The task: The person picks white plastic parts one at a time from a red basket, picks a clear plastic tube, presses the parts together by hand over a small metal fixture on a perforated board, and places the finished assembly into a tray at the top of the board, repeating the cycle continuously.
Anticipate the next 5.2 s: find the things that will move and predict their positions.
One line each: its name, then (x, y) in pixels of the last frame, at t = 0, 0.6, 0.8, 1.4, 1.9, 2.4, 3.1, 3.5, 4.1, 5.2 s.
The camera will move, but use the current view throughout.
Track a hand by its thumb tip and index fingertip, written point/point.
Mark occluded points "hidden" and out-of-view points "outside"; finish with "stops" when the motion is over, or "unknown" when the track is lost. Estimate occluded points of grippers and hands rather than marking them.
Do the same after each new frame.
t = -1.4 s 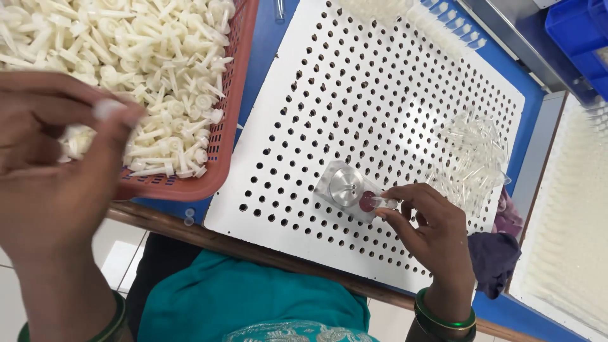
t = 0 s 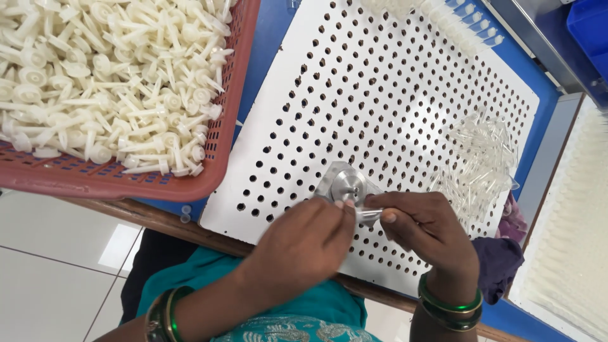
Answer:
white plastic nozzle part: (353, 215) (390, 12) hidden hidden hidden hidden hidden hidden hidden hidden
clear plastic tube: (371, 216) (414, 9) outside hidden hidden hidden hidden hidden hidden hidden
white plastic nozzle part: hidden hidden hidden hidden (138, 111) (115, 115) (332, 210) (358, 224) (363, 230) (425, 71)
clear plastic tube: hidden hidden hidden hidden (436, 170) (418, 186) (408, 213) (384, 221) (381, 225) (424, 121)
left hand: (340, 223)/(346, 206) (147, 123)/(134, 105) (160, 122)/(145, 105) (170, 141)/(162, 118) (154, 118)/(143, 103) (107, 91)/(105, 84) (334, 217)/(322, 146) (360, 234)/(339, 161) (360, 242)/(342, 176) (273, 172)/(255, 142)
right hand: (389, 208)/(370, 200) (415, 19)/outside outside (453, 159)/(460, 158) (440, 184)/(445, 169) (425, 196)/(433, 182) (417, 225)/(424, 211) (403, 227)/(389, 214) (406, 221)/(390, 214) (428, 128)/(421, 118)

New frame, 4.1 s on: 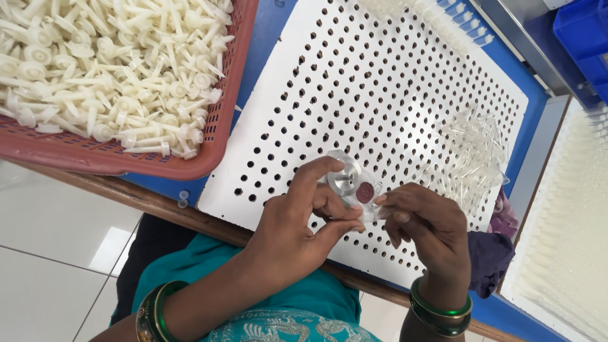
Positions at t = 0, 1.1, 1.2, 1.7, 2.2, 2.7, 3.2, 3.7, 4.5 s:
white plastic nozzle part: (359, 215) (419, 66) (423, 55) hidden hidden hidden hidden hidden hidden
clear plastic tube: (377, 213) (418, 113) (447, 59) hidden hidden hidden hidden hidden hidden
white plastic nozzle part: hidden hidden hidden hidden (161, 75) (213, 113) (370, 204) (370, 205) hidden
clear plastic tube: hidden hidden hidden hidden (403, 169) (385, 194) (390, 203) (380, 202) hidden
left hand: (357, 227)/(339, 162) (272, 157)/(256, 127) (204, 108)/(164, 58) (167, 114)/(169, 96) (157, 79)/(160, 63) (212, 119)/(213, 97) (363, 213)/(366, 179) (348, 212)/(379, 179) (185, 130)/(183, 110)
right hand: (402, 209)/(386, 202) (423, 120)/(416, 110) (439, 61)/(447, 52) (435, 82)/(459, 71) (413, 187)/(404, 158) (376, 203)/(389, 187) (393, 211)/(394, 193) (392, 205)/(378, 192) (460, 57)/(478, 46)

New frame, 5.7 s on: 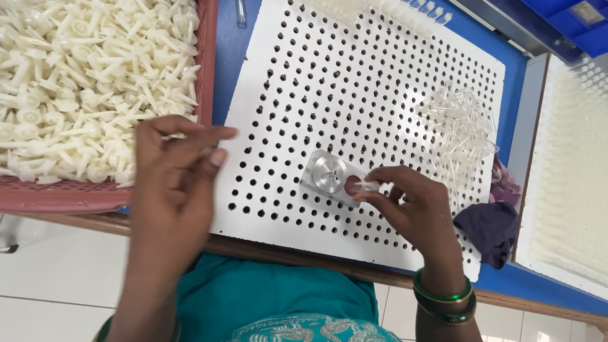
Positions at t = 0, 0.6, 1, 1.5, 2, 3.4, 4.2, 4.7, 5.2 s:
white plastic nozzle part: (208, 152) (348, 199) (344, 190) (384, 9) hidden hidden hidden hidden hidden
clear plastic tube: (367, 186) (365, 196) (357, 190) (399, 4) hidden hidden hidden hidden hidden
white plastic nozzle part: hidden hidden hidden hidden hidden (346, 199) (388, 10) hidden hidden
clear plastic tube: hidden hidden hidden hidden (424, 154) (365, 196) (407, 6) hidden hidden
left hand: (222, 151)/(231, 132) (346, 209)/(327, 150) (333, 197)/(330, 149) (166, 153)/(155, 130) (151, 161)/(143, 149) (341, 206)/(338, 170) (149, 124)/(111, 93) (152, 133)/(143, 109) (151, 131)/(148, 112)
right hand: (362, 197)/(373, 179) (374, 203)/(364, 185) (373, 181)/(361, 170) (388, 12)/outside (419, 152)/(428, 147) (381, 200)/(370, 185) (399, 13)/(409, 0) (430, 82)/(447, 79) (423, 151)/(432, 146)

